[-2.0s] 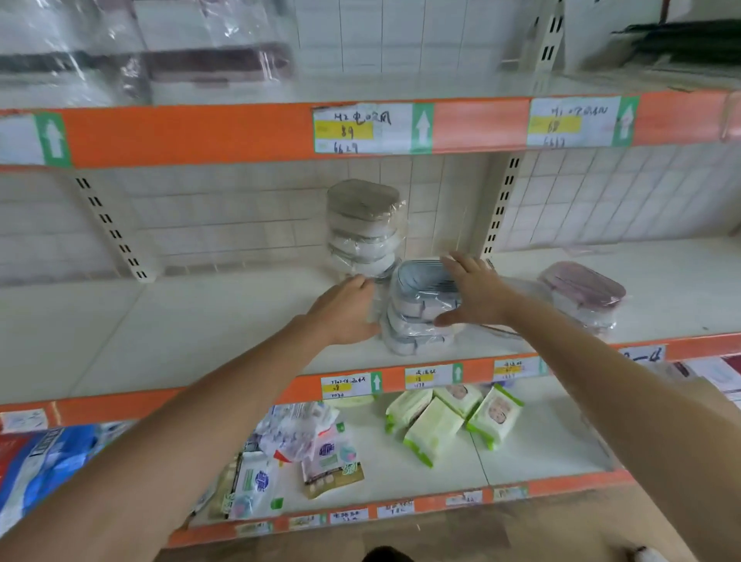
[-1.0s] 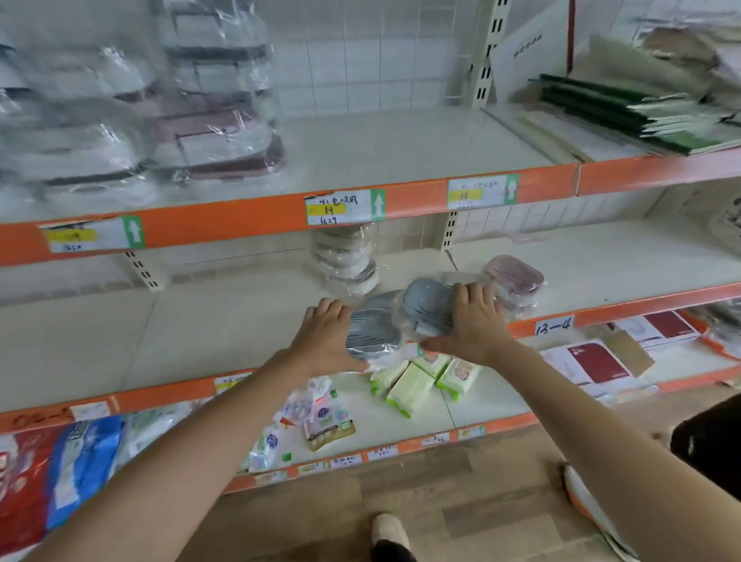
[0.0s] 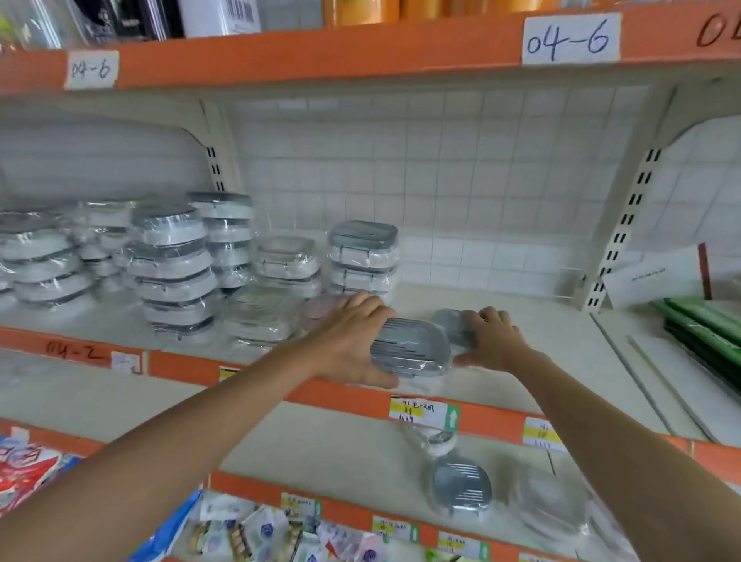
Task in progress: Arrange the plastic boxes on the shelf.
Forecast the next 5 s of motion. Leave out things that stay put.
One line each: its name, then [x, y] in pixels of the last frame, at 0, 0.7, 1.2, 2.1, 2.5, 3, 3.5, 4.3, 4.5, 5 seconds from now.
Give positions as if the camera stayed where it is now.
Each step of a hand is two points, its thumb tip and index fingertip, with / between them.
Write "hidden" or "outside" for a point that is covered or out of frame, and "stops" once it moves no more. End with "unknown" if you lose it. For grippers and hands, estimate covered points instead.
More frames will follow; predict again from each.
blue-lidded plastic box: [456, 329] [442, 321] stops
blue-lidded plastic box: [410, 350] [457, 293] [446, 298] stops
blue-lidded plastic box: [461, 487] [461, 487] [461, 487] [461, 487] [472, 481] [447, 516] [434, 441] [460, 266] [456, 269] [454, 269]
grey-lidded plastic box: [546, 501] [546, 501] [546, 501] [546, 501] [529, 492] [521, 524] [550, 482] [551, 297] [543, 296] [535, 248]
left hand: [405, 381]/[403, 314] [453, 308]/[444, 266] [447, 337]/[449, 311] [425, 501]/[419, 472] [476, 511]/[467, 449] [446, 560]/[444, 495] [433, 514]/[432, 413] [467, 285]/[461, 229] [463, 282]/[457, 243] [457, 271]/[454, 252]
right hand: [449, 361]/[460, 313] [527, 301]/[522, 271] [510, 339]/[505, 307] [473, 511]/[470, 479] [523, 519]/[539, 459] outside/[543, 517] [534, 545]/[585, 475] [546, 326]/[571, 283] [542, 321]/[560, 284] [531, 266]/[560, 233]

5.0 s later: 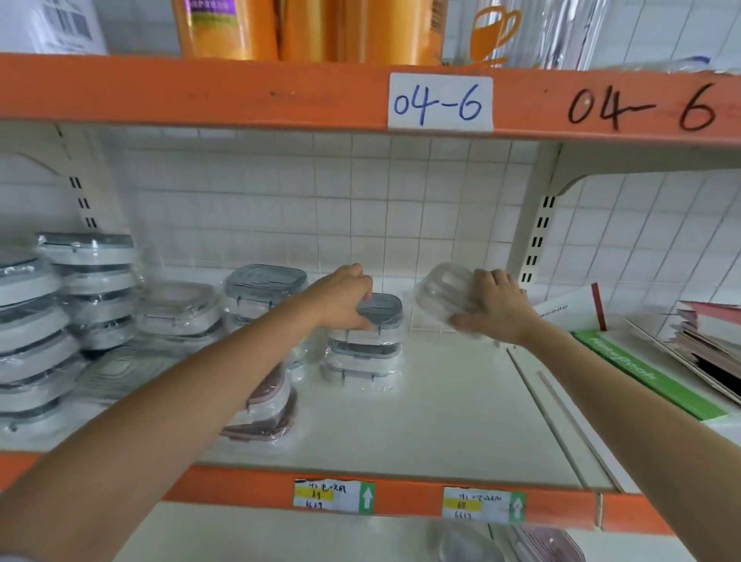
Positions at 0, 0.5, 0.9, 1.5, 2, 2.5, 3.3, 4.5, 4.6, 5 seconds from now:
grey-lidded plastic box: [449, 294] [255, 268] [164, 284] stops
grey-lidded plastic box: [469, 545] [469, 545] [469, 545] [469, 545] [469, 545] [469, 560] outside [314, 380] [319, 379] [236, 306]
pink-lidded plastic box: [549, 546] [549, 546] [549, 546] [549, 546] [549, 546] [545, 541] outside [406, 384] [404, 388] [302, 357]
left hand: [371, 323]/[368, 301] [230, 363]/[236, 355] [121, 360]/[134, 353] [152, 439]/[160, 431] outside outside/[451, 533] outside/[407, 559] [294, 426]/[308, 329] [298, 422]/[314, 329] [222, 352]/[239, 266]
right hand: [446, 316]/[473, 278] [250, 293]/[270, 235] [150, 299]/[171, 255] [197, 385]/[198, 349] outside outside/[505, 538] outside [386, 433]/[425, 372] [383, 439]/[418, 375] [290, 406]/[320, 330]

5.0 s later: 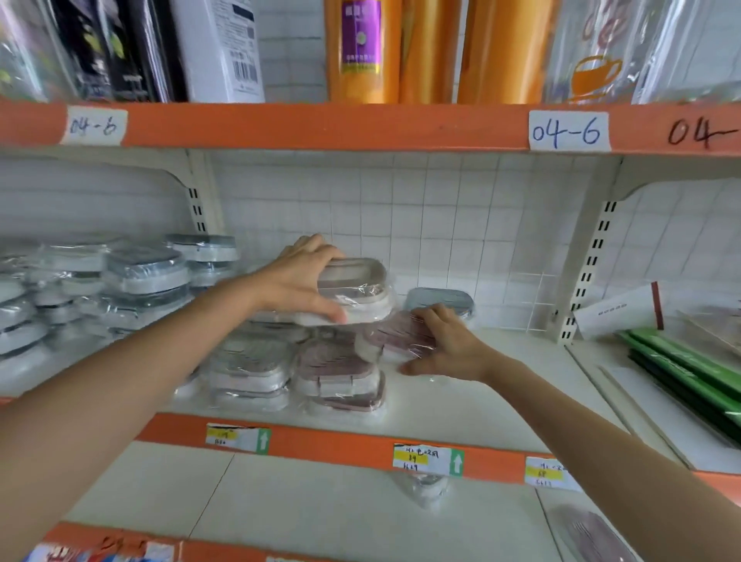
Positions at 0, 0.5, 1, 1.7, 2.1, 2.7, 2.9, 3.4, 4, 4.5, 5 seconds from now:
grey-lidded plastic box: [351, 291] [312, 288] [465, 353] [433, 389] stops
pink-lidded plastic box: [396, 337] [331, 343] stops
pink-lidded plastic box: [597, 545] [597, 545] [597, 545] [597, 545] [597, 545] [589, 536] [540, 521] [494, 497] outside [570, 551] [495, 389]
olive-lidded plastic box: [413, 410] [413, 410] [413, 410] [413, 410] [413, 410] [413, 410] [413, 410] [417, 412] [447, 521] [456, 494] [424, 380]
left hand: [355, 324]/[350, 259] [318, 319]/[306, 253] [465, 385]/[453, 321] [464, 481]/[463, 468] outside/[441, 530] [482, 524]/[485, 495] [468, 500]/[474, 477] [424, 461]/[425, 404] outside/[458, 500] outside/[472, 457] [441, 422]/[438, 332]
right hand: [401, 372]/[407, 315] [341, 361]/[342, 305] [516, 362]/[503, 323] [531, 477]/[524, 458] outside/[525, 546] [561, 543]/[584, 517] [528, 535]/[536, 502] [486, 518]/[491, 479] outside/[514, 534] outside/[553, 482] [494, 424]/[508, 353]

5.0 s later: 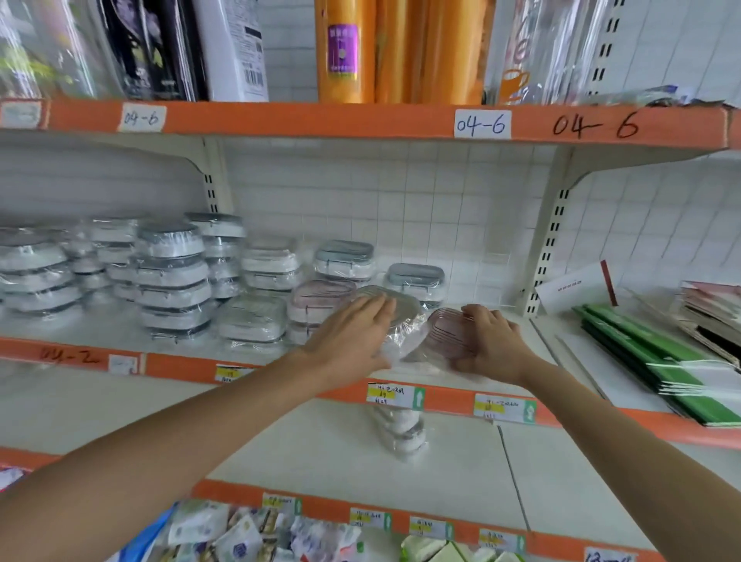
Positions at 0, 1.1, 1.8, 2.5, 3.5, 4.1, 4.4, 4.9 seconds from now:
pink-lidded plastic box: [449, 336] [324, 280] stops
olive-lidded plastic box: [388, 321] [291, 249] [439, 268] [250, 275] [244, 297] stops
olive-lidded plastic box: [397, 395] [397, 395] [397, 395] [397, 395] [397, 395] [397, 395] [397, 392] [451, 406]
left hand: [396, 347]/[397, 280] [303, 278]/[298, 213] [450, 304]/[454, 245] [268, 300]/[250, 256] [276, 353]/[276, 330] [350, 461]/[351, 438] [370, 435]/[365, 408] [387, 423]/[402, 388]
right hand: [445, 360]/[462, 308] [341, 261]/[341, 236] [489, 283]/[482, 268] [358, 254]/[349, 229] [373, 372]/[375, 344] [389, 460]/[406, 430] [384, 413]/[413, 381] [434, 422]/[467, 407]

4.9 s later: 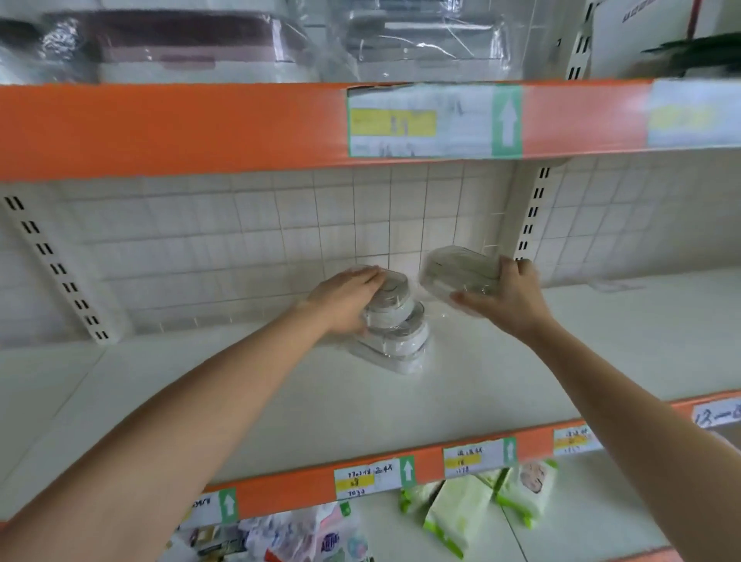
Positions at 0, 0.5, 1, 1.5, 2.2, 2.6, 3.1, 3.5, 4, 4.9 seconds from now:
olive-lidded plastic box: [462, 275] [481, 353] outside hidden outside outside stops
olive-lidded plastic box: [382, 299] [355, 395] [326, 281] hidden outside outside outside outside stops
olive-lidded plastic box: [396, 333] [396, 333] [396, 333] [396, 333] [396, 333] [396, 333] [396, 333] [396, 333] [396, 333] [451, 312]
olive-lidded plastic box: [394, 357] [394, 357] [394, 357] [394, 357] [394, 357] [394, 357] [394, 357] [394, 357] [394, 357] [400, 341]
left hand: [369, 322]/[382, 262] [349, 432]/[355, 342] unknown
right hand: [451, 293]/[495, 262] [467, 392]/[518, 337] unknown

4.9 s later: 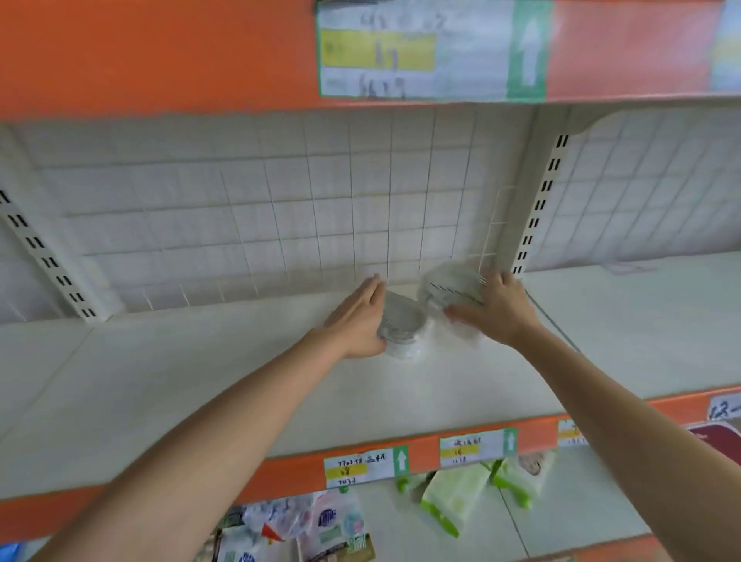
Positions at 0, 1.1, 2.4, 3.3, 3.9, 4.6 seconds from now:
olive-lidded plastic box: [454, 292] outside outside outside stops
olive-lidded plastic box: [399, 322] [411, 435] outside outside outside outside
left hand: [385, 337]/[379, 277] outside/[372, 295] outside outside outside outside
right hand: [444, 306]/[483, 276] outside outside outside outside outside

